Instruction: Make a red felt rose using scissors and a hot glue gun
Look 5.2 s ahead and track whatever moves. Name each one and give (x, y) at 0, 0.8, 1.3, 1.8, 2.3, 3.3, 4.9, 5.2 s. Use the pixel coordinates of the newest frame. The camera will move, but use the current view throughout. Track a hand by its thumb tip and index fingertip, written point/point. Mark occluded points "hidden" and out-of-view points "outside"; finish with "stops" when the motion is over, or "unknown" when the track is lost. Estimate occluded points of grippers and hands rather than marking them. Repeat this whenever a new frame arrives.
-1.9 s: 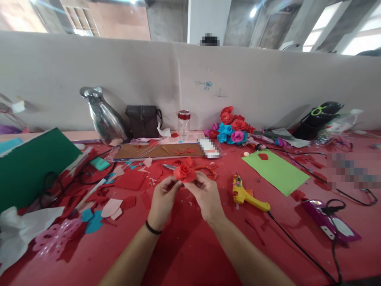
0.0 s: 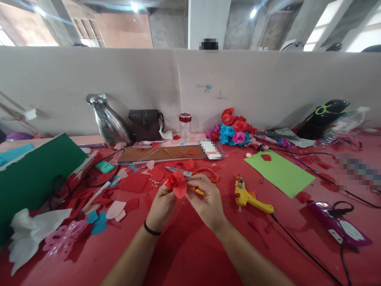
red felt rose: (177, 183) (182, 180) (180, 173) (176, 167) (145, 160) (141, 161) hidden (156, 166)
red felt petal: hidden hidden hidden hidden hidden hidden (179, 172) (176, 183)
left hand: (186, 189)/(183, 187) (185, 187)/(184, 180) (183, 183)/(181, 182) (180, 180)/(179, 179) (153, 171)/(149, 174) (148, 172)/(144, 175) unknown
right hand: (184, 189)/(181, 187) (188, 188)/(187, 177) (216, 165)/(210, 178) (191, 179)/(189, 179) (232, 179)/(228, 175) unknown

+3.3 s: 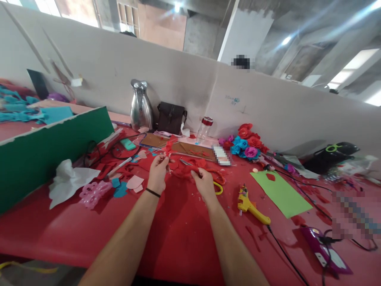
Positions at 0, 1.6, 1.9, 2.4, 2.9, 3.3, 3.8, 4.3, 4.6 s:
red felt rose: (168, 147) hidden (179, 154) (181, 158) (177, 157) (176, 156) (178, 159) (162, 153) (159, 154)
red felt petal: hidden (194, 165) (192, 173) (192, 171) (192, 172) (189, 174) (193, 172) (197, 170) (193, 168)

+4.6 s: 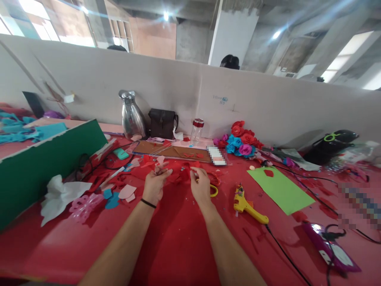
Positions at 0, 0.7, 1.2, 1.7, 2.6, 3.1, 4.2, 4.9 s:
red felt rose: (148, 162) (161, 162) (160, 162) (158, 160) (168, 167) (170, 168) (191, 178) (188, 186)
red felt petal: (185, 172) (181, 176) (184, 173) (178, 175) (190, 186) (191, 186) (195, 211) (194, 214)
yellow hot glue gun: (245, 206) (245, 206) (245, 206) (245, 206) (245, 206) (245, 206) (241, 201) (223, 227)
left hand: (174, 171)/(169, 166) (183, 174)/(180, 174) (182, 174)/(175, 176) (180, 173)/(174, 171) (191, 187)/(186, 185) (191, 189)/(188, 186) (194, 209)/(189, 205) (192, 211)/(191, 209)
right hand: (191, 172)/(189, 169) (185, 175)/(188, 169) (190, 173)/(188, 171) (183, 175)/(185, 166) (188, 195)/(186, 182) (190, 193)/(188, 183) (247, 211)/(245, 197) (216, 235)/(210, 225)

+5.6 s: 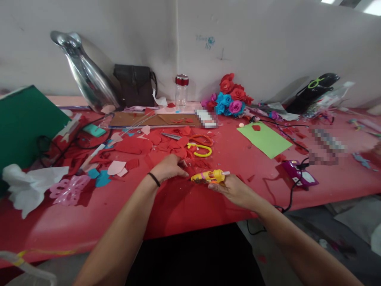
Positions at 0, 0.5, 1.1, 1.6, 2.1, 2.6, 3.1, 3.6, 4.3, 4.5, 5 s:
red felt rose: (181, 153) (182, 153) (182, 153) (181, 152) (181, 153) (182, 153) (180, 143) (182, 138) (185, 132) (183, 132) (175, 134)
red felt petal: (190, 175) (190, 172) (190, 171) (191, 171) (191, 172) (192, 172) (185, 155) (181, 152) (200, 134) stops
yellow hot glue gun: (214, 177) (215, 174) (215, 184) (214, 191) (213, 191) (213, 193) (232, 155) (236, 159) stops
left hand: (187, 175)/(185, 171) (186, 177)/(185, 171) (186, 177)/(185, 170) (186, 177)/(185, 170) (186, 177)/(185, 170) (186, 177)/(185, 170) (180, 155)/(177, 154) (183, 158)/(183, 158) (178, 146)/(178, 148) (179, 146)/(178, 146) (182, 145)/(180, 146)
right hand: (207, 184)/(200, 180) (208, 182)/(201, 177) (210, 188)/(214, 186) (226, 184)/(223, 189) (216, 190)/(219, 192) (224, 185)/(221, 191) (243, 159)/(237, 154) (185, 153)/(182, 155) (205, 131)/(204, 134) stops

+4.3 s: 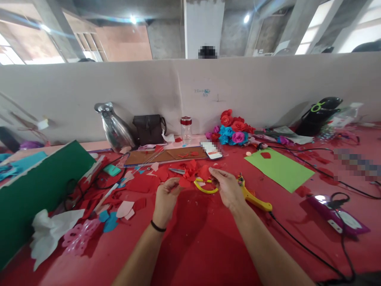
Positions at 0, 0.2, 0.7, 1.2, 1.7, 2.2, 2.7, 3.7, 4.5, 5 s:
red felt rose: (190, 170) (189, 170) (180, 173) (182, 177) (186, 177) (187, 179) (186, 180) (186, 181) (186, 182) (184, 176)
red felt petal: (204, 172) (203, 172) (202, 173) (196, 176) (195, 176) (194, 177) (194, 178) (193, 178) hidden hidden
left hand: (184, 185)/(184, 187) (185, 185)/(184, 184) (188, 183)/(186, 185) (194, 185)/(191, 183) (195, 184)/(192, 184) (191, 185)/(191, 186) (190, 186)/(190, 190) (190, 188)/(189, 189) (191, 188)/(192, 190) (189, 187)/(188, 188)
right hand: (209, 169)/(209, 170) (208, 170)/(208, 171) (208, 170)/(209, 173) (201, 172)/(201, 175) (199, 173)/(196, 176) (197, 183)/(196, 176) (189, 185)/(187, 185) (185, 191)/(186, 185) (198, 178)/(196, 182) (193, 183)/(191, 182)

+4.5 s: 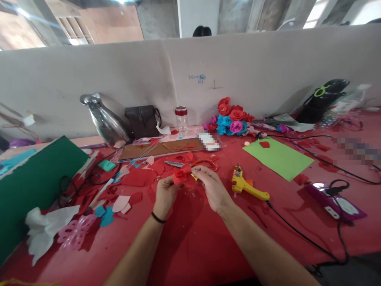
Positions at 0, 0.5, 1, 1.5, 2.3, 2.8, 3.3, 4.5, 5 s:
left hand: (186, 181)/(187, 182) (184, 180)/(183, 181) (185, 183)/(186, 186) (189, 184)/(190, 180) (182, 180)/(178, 177) (185, 180)/(181, 182) (186, 179)/(182, 184) stops
right hand: (192, 171)/(191, 175) (187, 176)/(186, 175) (184, 180)/(183, 179) (185, 179)/(184, 179) (189, 177)/(187, 173) (187, 176)/(188, 181) (192, 172)/(190, 184) (193, 173)/(191, 180) (199, 164)/(188, 185)

